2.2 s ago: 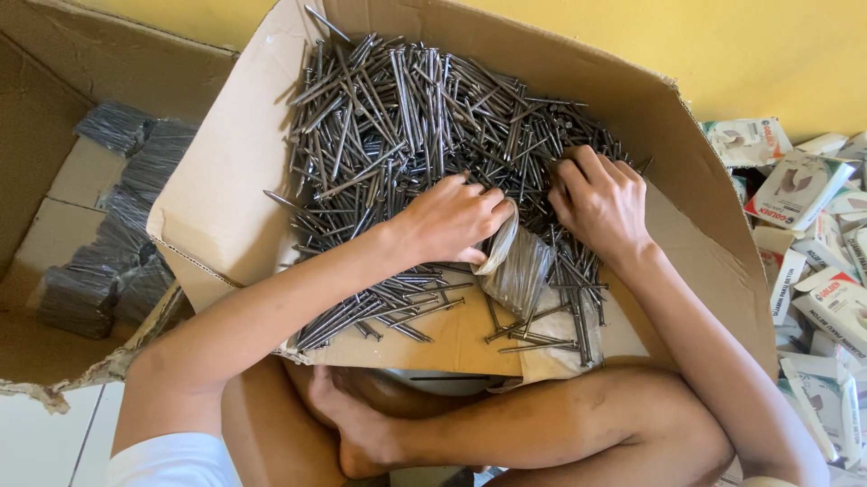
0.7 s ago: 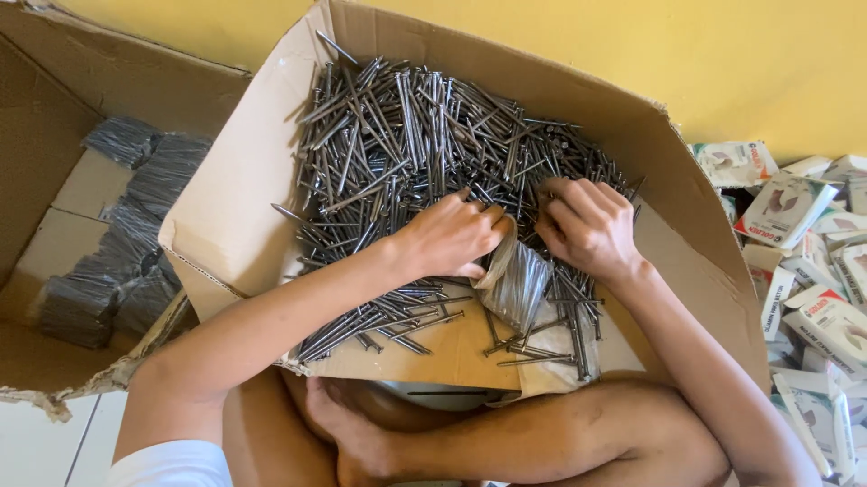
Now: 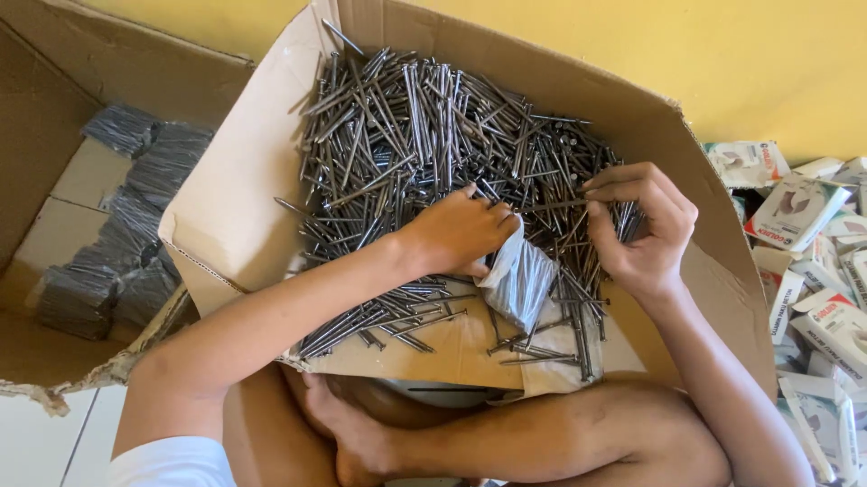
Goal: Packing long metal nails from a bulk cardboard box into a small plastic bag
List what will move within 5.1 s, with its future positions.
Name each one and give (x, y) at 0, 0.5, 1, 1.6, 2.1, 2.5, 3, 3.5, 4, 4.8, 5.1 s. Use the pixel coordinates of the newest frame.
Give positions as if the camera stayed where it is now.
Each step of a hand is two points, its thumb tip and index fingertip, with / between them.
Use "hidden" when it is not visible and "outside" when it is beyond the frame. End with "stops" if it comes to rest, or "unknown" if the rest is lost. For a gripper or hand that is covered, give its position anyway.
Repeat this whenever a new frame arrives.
small clear plastic bag of nails: (519, 277) (518, 278) (515, 279) (514, 281) (514, 282) (505, 283) (497, 283) (496, 276) (500, 265) (508, 292) (514, 287)
small bunch of long metal nails: (569, 203) (565, 208) (521, 226) (506, 234) hidden hidden hidden hidden hidden hidden hidden
right hand: (585, 199)/(589, 199) (597, 204)/(598, 204) (533, 223)/(531, 217) (518, 231)/(519, 224) (532, 258)/(528, 254) (512, 286)/(517, 256) (508, 288)/(513, 248) (500, 300)/(510, 244) (496, 308)/(503, 257) (513, 268)/(515, 259) (538, 245)/(522, 239)

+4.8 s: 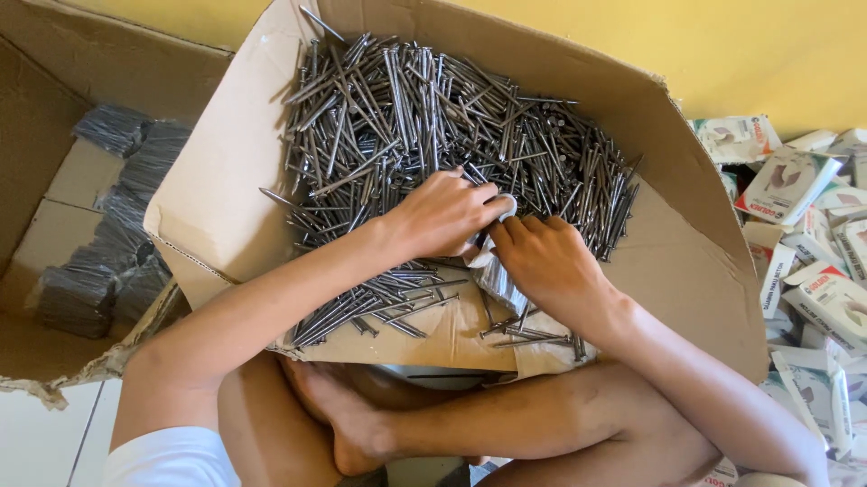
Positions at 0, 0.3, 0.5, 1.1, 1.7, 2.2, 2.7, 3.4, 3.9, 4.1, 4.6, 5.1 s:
small clear plastic bag of nails: (499, 275) (505, 269) (506, 266) (507, 243) (508, 243) (511, 252) (518, 262) (526, 282) (512, 281) (511, 276) (497, 261) (514, 266)
left hand: (469, 242)/(500, 205) (472, 247)/(503, 207) (468, 240)/(497, 201) (506, 228)/(516, 199) (520, 214)/(524, 201) (523, 221)/(531, 205) (530, 219)/(543, 200) (539, 246)/(559, 222) (498, 251)/(510, 253) (495, 252)/(507, 250) (469, 252)/(486, 220) (487, 250)/(506, 215)
right hand: (503, 250)/(505, 241) (527, 227)/(511, 222) (526, 221)/(509, 219) (545, 234)/(555, 222) (564, 218)/(561, 219) (569, 239)/(564, 239) (567, 259)/(557, 234) (567, 272)/(555, 248) (555, 251)/(541, 244) (554, 249)/(539, 238) (547, 239)/(529, 230) (560, 177)/(573, 163)

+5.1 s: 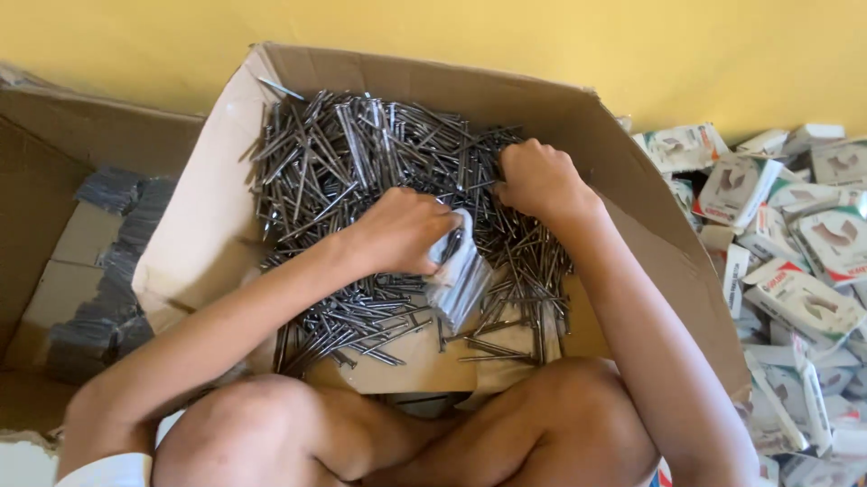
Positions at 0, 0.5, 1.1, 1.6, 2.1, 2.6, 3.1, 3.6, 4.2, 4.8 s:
small bunch of long metal nails: hidden hidden (488, 166) (507, 143) (467, 211) (448, 235) (445, 240) hidden hidden hidden
right hand: (501, 190)/(514, 176) (498, 192)/(505, 174) (500, 170)/(497, 166) (518, 141)/(517, 132) (482, 191)/(477, 184) (470, 213)/(465, 203) (462, 227)/(456, 218) (476, 235)/(467, 234) (468, 223)/(459, 229) (482, 216)/(469, 205)

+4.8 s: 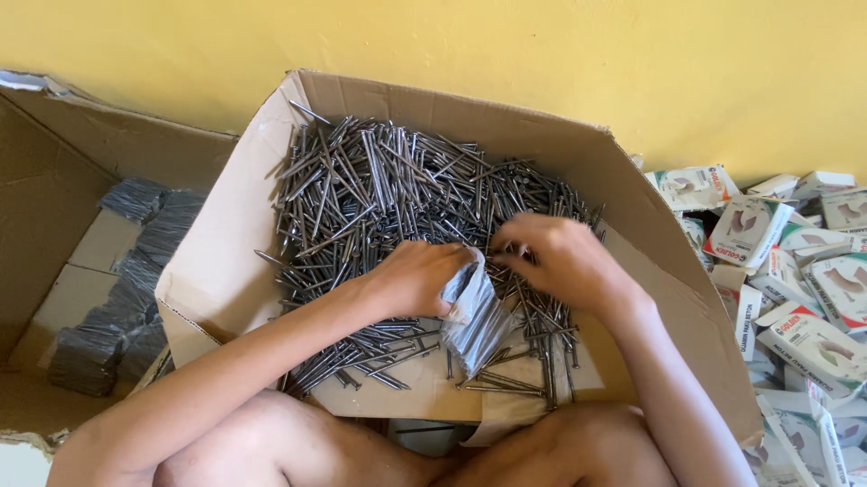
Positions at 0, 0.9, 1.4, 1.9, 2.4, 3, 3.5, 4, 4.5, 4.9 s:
small bunch of long metal nails: hidden hidden hidden hidden (530, 214) (540, 191) (495, 231) (469, 263) (462, 273) hidden
left hand: (446, 308)/(469, 266) (447, 305)/(466, 265) (443, 302)/(467, 262) (445, 304)/(474, 262) (449, 309)/(477, 261) (461, 323)/(469, 263) (444, 312)/(470, 258) (442, 308)/(468, 257) stops
right hand: (502, 259)/(490, 249) (535, 253)/(529, 222) (529, 237)/(522, 221) (531, 234)/(525, 230) (534, 218)/(526, 215) (542, 193)/(540, 182) (508, 219)/(518, 194) (475, 267)/(465, 250) (470, 273)/(469, 266) (459, 285)/(469, 284)

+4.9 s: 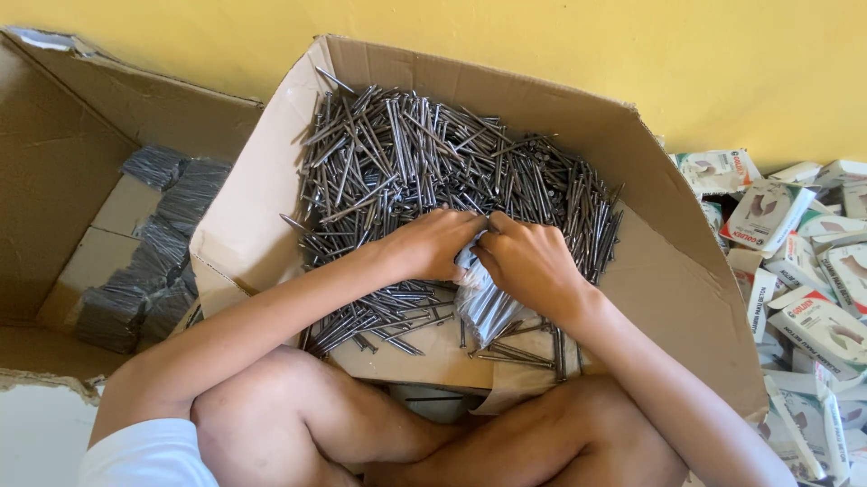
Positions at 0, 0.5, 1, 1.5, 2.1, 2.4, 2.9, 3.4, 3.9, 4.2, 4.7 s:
left hand: (460, 273)/(482, 231) (463, 275)/(488, 231) (470, 283)/(491, 236) (476, 294)/(494, 234) (475, 283)/(498, 233) (475, 290)/(497, 231) (460, 288)/(493, 233) (460, 286)/(498, 232) (470, 288)/(498, 229) (469, 283)/(494, 229) (470, 273)/(496, 221)
right hand: (480, 253)/(489, 254) (534, 213)/(537, 177) (536, 222)/(542, 197) (535, 223)/(543, 195) (535, 220)/(545, 193) (536, 224)/(545, 194) (542, 206)/(548, 181) (550, 196)/(547, 168) (557, 209)/(555, 172) (552, 200)/(555, 162) (555, 155)/(559, 155)

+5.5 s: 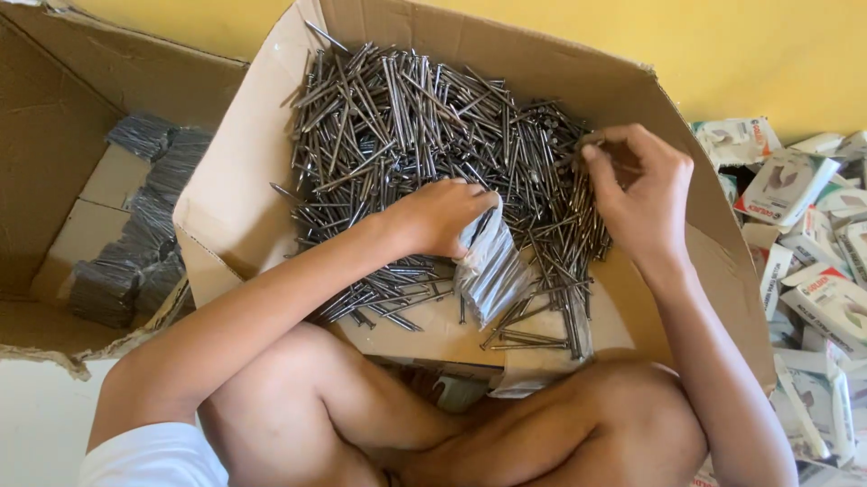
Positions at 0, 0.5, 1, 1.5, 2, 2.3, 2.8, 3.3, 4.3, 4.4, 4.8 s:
small bunch of long metal nails: (580, 157) (507, 199) (500, 201) (487, 218) (482, 222) (478, 221) hidden hidden hidden hidden hidden
right hand: (590, 148)/(585, 142) (513, 199)/(519, 183) (518, 192)/(522, 184) (497, 201)/(509, 192) (495, 209)/(501, 209) (492, 216)/(502, 223) (490, 233)/(499, 219) (514, 219)/(510, 226) (552, 194)/(552, 165) (553, 204)/(558, 181) (542, 215)/(549, 187)

